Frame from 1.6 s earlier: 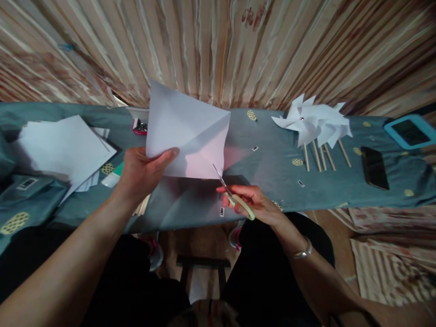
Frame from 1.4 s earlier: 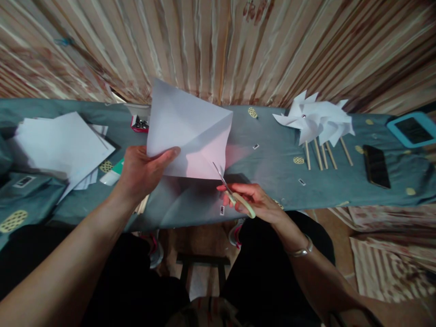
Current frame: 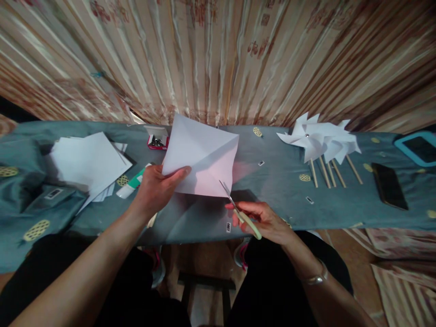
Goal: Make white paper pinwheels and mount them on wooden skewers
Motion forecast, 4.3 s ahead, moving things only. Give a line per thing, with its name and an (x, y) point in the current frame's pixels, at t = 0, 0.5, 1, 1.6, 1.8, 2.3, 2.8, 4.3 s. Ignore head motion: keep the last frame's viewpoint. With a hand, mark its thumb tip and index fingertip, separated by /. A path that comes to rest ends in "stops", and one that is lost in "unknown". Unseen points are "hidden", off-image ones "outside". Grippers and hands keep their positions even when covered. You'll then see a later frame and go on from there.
creased white paper square: (204, 160) (204, 160) (204, 161) (206, 164) (206, 164) (210, 170) (212, 173) (215, 174)
left hand: (191, 170)/(188, 173) (191, 170)/(188, 173) (191, 171)/(187, 174) (195, 174)/(193, 177) (195, 174)/(191, 177) (200, 178)/(199, 179) (203, 180)/(200, 182) (209, 182)/(203, 183)
right hand: (235, 229)/(224, 210) (233, 229)/(223, 211) (233, 229)/(223, 211) (231, 228)/(223, 211) (231, 229)/(224, 213) (232, 230)/(236, 225) stops

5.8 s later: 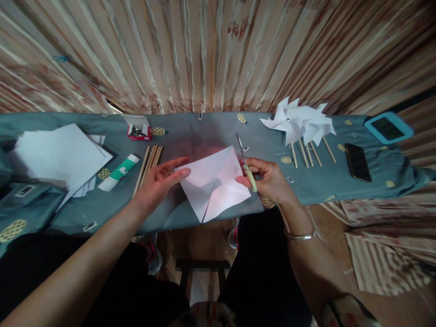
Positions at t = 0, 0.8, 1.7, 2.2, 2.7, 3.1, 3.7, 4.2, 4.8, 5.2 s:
creased white paper square: (215, 181) (185, 158) (168, 144) (166, 143) (167, 144) (165, 143) (164, 143) (169, 146) (174, 148) (174, 149)
scissors with pale green handles: (245, 165) (222, 165) (202, 195) (202, 196) (202, 196) (201, 195) stops
left hand: (192, 171)/(191, 166) (190, 169)/(184, 154) (179, 158)/(174, 153) (180, 156)/(173, 150) (178, 158)/(175, 155) (176, 157)/(173, 149) (175, 157)/(172, 153) (182, 158)/(176, 143) (183, 161)/(179, 152) (185, 162)/(181, 155)
right hand: (236, 180)/(236, 166) (207, 175)/(211, 169) (195, 208)/(196, 206) (195, 209)/(196, 207) (196, 208)/(196, 206) (192, 209)/(195, 205) stops

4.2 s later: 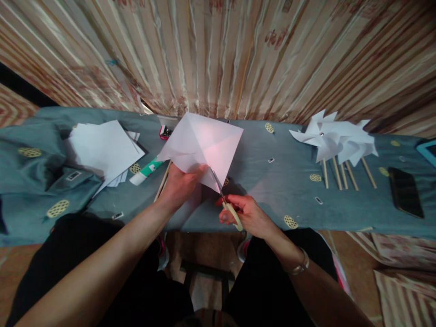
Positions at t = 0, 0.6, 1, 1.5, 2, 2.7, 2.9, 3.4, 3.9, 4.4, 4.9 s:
creased white paper square: (202, 150) (205, 152) (205, 153) (208, 155) (209, 157) (209, 158) (210, 159) (211, 160) (211, 160) (211, 160) (202, 149)
scissors with pale green handles: (224, 200) (224, 200) (225, 199) (226, 199) (226, 199) (226, 199) (226, 198) (226, 198) (226, 198) (226, 198) (249, 203)
left hand: (213, 164)/(207, 147) (213, 166)/(209, 156) (215, 167)/(211, 159) (219, 172)/(212, 160) (219, 173)/(211, 162) (219, 174)/(211, 162) (220, 174)/(212, 163) (221, 176)/(214, 167) (222, 177)/(213, 167) (221, 176)/(213, 165) (208, 165)/(201, 148)
right hand: (216, 216)/(217, 209) (216, 215)/(216, 208) (215, 215)/(216, 209) (216, 213)/(224, 214) (216, 214)/(223, 213) (215, 213)/(219, 204) (214, 212)/(218, 202) (215, 210)/(215, 198) (215, 208)/(214, 198) (215, 209)/(216, 200) (248, 216)/(237, 206)

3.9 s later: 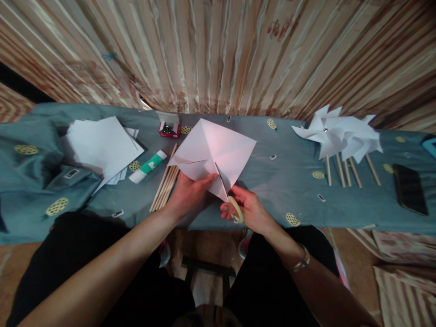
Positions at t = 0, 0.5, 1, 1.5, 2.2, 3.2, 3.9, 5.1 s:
creased white paper square: (212, 157) (212, 157) (203, 146) (232, 179) (243, 152) (202, 136) (208, 143) (206, 143)
scissors with pale green handles: (228, 195) (228, 195) (250, 201) (284, 169) (280, 161) (241, 198) (237, 198) (236, 197)
left hand: (223, 174)/(214, 164) (222, 173)/(214, 162) (209, 162)/(201, 145) (225, 190)/(222, 183) (228, 174)/(224, 179) (192, 142)/(195, 141) (196, 147)/(200, 142) (192, 149)/(198, 143)
right hand: (216, 206)/(215, 196) (216, 207)/(217, 198) (250, 214)/(239, 204) (278, 174)/(268, 169) (262, 163)/(263, 165) (245, 211)/(228, 207) (239, 211)/(226, 207) (233, 210)/(226, 205)

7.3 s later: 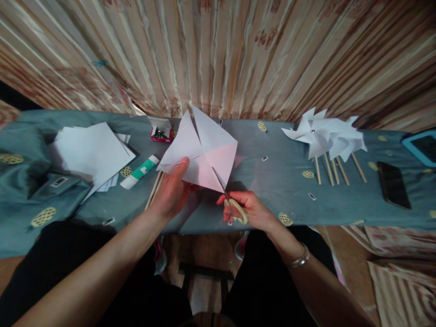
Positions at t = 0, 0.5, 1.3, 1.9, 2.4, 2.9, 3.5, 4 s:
creased white paper square: (203, 153) (208, 156) (207, 157) (209, 158) (209, 158) (206, 156) (208, 157) (225, 184)
scissors with pale green handles: (227, 196) (229, 196) (227, 196) (228, 195) (228, 195) (227, 198) (272, 176) (269, 166)
left hand: (191, 158)/(196, 152) (197, 161)/(200, 155) (196, 162)/(201, 158) (199, 164)/(201, 157) (199, 164)/(201, 156) (195, 159)/(197, 153) (194, 158)/(197, 156) (213, 177)/(212, 179)
right hand: (219, 212)/(216, 207) (221, 210)/(216, 205) (218, 209)/(217, 204) (220, 206)/(217, 204) (219, 207)/(218, 204) (219, 211)/(216, 206) (271, 182)/(254, 180) (256, 178)/(256, 169)

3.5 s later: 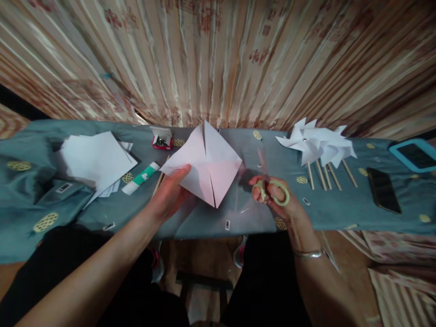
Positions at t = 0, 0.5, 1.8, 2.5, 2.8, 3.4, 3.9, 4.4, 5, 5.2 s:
creased white paper square: (206, 163) (222, 189) (189, 151) (200, 153) (199, 152) (197, 151) (197, 152) (204, 158) stops
scissors with pale green handles: (266, 182) (264, 172) (231, 198) stops
left hand: (193, 165)/(196, 162) (211, 183)/(210, 185) (196, 167)/(186, 156) (205, 168)/(196, 161) (205, 167)/(196, 158) (202, 166)/(192, 154) (202, 165)/(193, 156) (210, 171)/(199, 156) (209, 171)/(197, 156) (211, 173)/(202, 158)
right hand: (264, 187)/(250, 185) (252, 183)/(252, 175) (230, 205)/(219, 204) (226, 215)/(220, 212) (225, 215)/(221, 214) stops

